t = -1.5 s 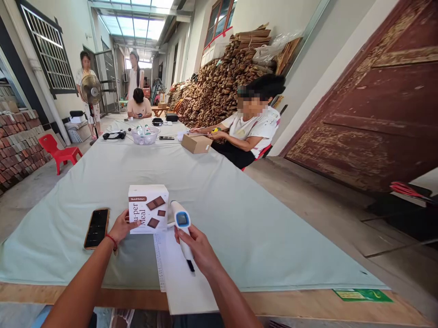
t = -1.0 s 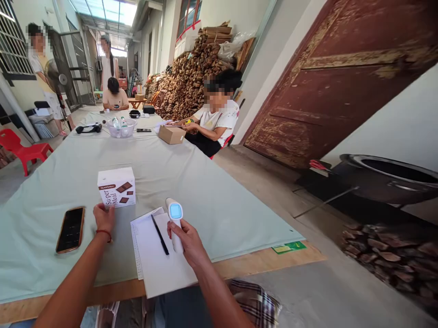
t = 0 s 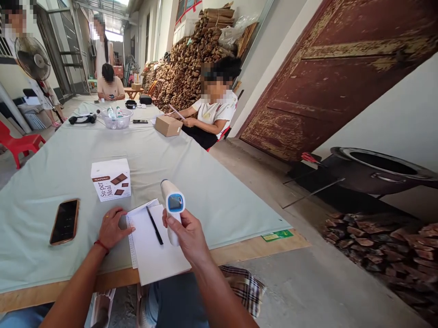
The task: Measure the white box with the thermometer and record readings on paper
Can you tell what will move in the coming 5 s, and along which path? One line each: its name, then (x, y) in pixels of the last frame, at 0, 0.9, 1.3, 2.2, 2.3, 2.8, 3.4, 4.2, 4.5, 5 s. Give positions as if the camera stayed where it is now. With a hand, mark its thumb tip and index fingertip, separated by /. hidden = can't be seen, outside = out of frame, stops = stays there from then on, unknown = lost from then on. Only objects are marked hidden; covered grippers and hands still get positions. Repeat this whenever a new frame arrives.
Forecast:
white and blue infrared thermometer: (174, 208) (189, 205) (193, 212) stops
black pen: (155, 225) (155, 225) (151, 230) (135, 224) (135, 223) (141, 227) (142, 227) (144, 228) stops
left hand: (131, 226)/(127, 214) (135, 230)/(131, 211) (138, 235)/(133, 215) (140, 241)/(136, 218) (139, 241)/(136, 218) (134, 233)/(136, 218) stops
right hand: (166, 215)/(163, 215) (185, 209)/(186, 204) (155, 217)/(148, 212) (139, 222)/(139, 221) (138, 223)/(139, 224) (139, 229)/(140, 228) stops

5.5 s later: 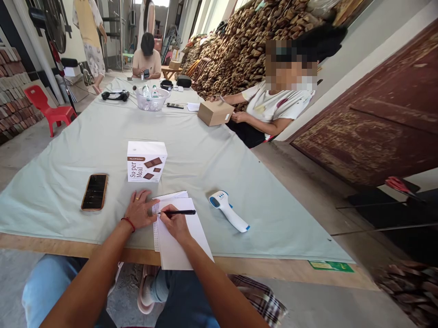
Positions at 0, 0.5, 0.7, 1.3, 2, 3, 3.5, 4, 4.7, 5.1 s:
white and blue infrared thermometer: (228, 210) (228, 210) (228, 210) (228, 210) (228, 210) (218, 200) (205, 189) (179, 182) (151, 173) (150, 173)
black pen: (177, 212) (178, 212) (177, 212) (179, 211) (184, 212) (202, 213) stops
left hand: (155, 216)/(159, 202) (155, 216)/(159, 202) (155, 216)/(159, 202) (154, 216)/(159, 202) (153, 217)/(156, 201) (130, 181)/(119, 172) (137, 173)/(129, 166) (130, 177)/(129, 172) stops
right hand: (161, 213)/(161, 214) (163, 213)/(162, 213) (162, 213)/(162, 214) (164, 212)/(163, 213) (162, 210)/(162, 213) (213, 205)/(217, 203) (198, 192)/(190, 196) unknown

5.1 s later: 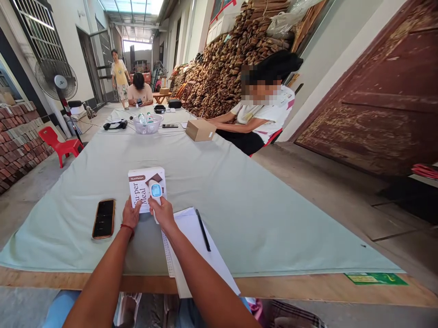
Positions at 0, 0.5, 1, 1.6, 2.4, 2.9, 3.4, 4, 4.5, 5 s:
white Super Meal box: (146, 189) (146, 189) (146, 189) (146, 189) (152, 189) (154, 189) (157, 189) (161, 190) stops
white and blue infrared thermometer: (155, 196) (156, 196) (156, 196) (157, 197) (200, 215) (224, 218) (242, 214) (249, 225) stops
black pen: (203, 231) (203, 231) (203, 231) (203, 231) (203, 231) (203, 231) (203, 231) (210, 233) (201, 231) (178, 233)
right hand: (149, 198)/(151, 205) (149, 198)/(151, 205) (149, 199)/(151, 205) (150, 200)/(153, 208) (190, 218)/(187, 224) (214, 220)/(207, 223) (241, 223)/(245, 214) (204, 220)/(198, 214) (203, 215)/(193, 215) (176, 233)/(177, 232)

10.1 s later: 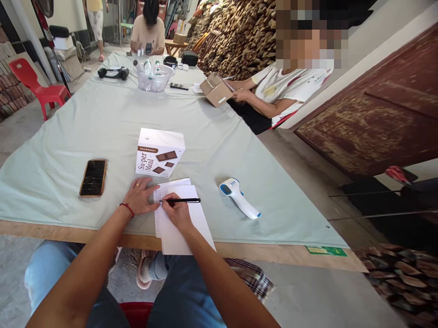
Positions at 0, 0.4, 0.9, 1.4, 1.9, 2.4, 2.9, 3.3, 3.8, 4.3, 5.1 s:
white Super Meal box: (159, 152) (159, 152) (159, 152) (159, 152) (159, 152) (159, 152) (159, 152) (159, 152) (159, 152) (155, 157) (146, 165)
white and blue infrared thermometer: (238, 198) (238, 198) (238, 198) (238, 198) (238, 198) (238, 198) (238, 198) (238, 198) (238, 198) (230, 190) (173, 185)
black pen: (180, 200) (182, 200) (183, 200) (181, 200) (184, 200) (183, 200) (183, 200) (211, 201) (217, 200) stops
left hand: (158, 204)/(159, 188) (158, 204)/(159, 187) (157, 205)/(159, 187) (157, 205)/(159, 187) (157, 205)/(159, 187) (157, 205)/(159, 187) (157, 205)/(159, 187) (154, 203)/(157, 187) (146, 190)/(144, 183) unknown
right hand: (163, 201)/(163, 201) (163, 201)/(163, 202) (165, 201)/(165, 201) (164, 201)/(164, 201) (166, 201)/(166, 201) (165, 201)/(166, 201) (166, 200)/(166, 200) (187, 189)/(180, 184) (209, 189)/(202, 180) (225, 196)/(230, 195) (163, 188)/(163, 197)

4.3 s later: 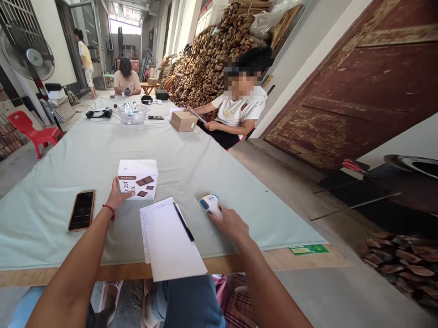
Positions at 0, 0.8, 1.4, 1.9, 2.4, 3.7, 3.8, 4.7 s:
white Super Meal box: (135, 186) (128, 194) (129, 194) (131, 194) (131, 194) (134, 195) (136, 195) (134, 168)
white and blue infrared thermometer: (214, 207) (150, 210) (141, 202) (141, 202) (141, 203) (172, 219) (186, 221) (177, 233)
right hand: (211, 213)/(216, 211) (145, 214)/(147, 222) (135, 207)/(137, 212) (135, 207)/(137, 213) (136, 208)/(138, 213) (167, 222)/(165, 228) (180, 225)/(177, 229) (169, 237)/(167, 245)

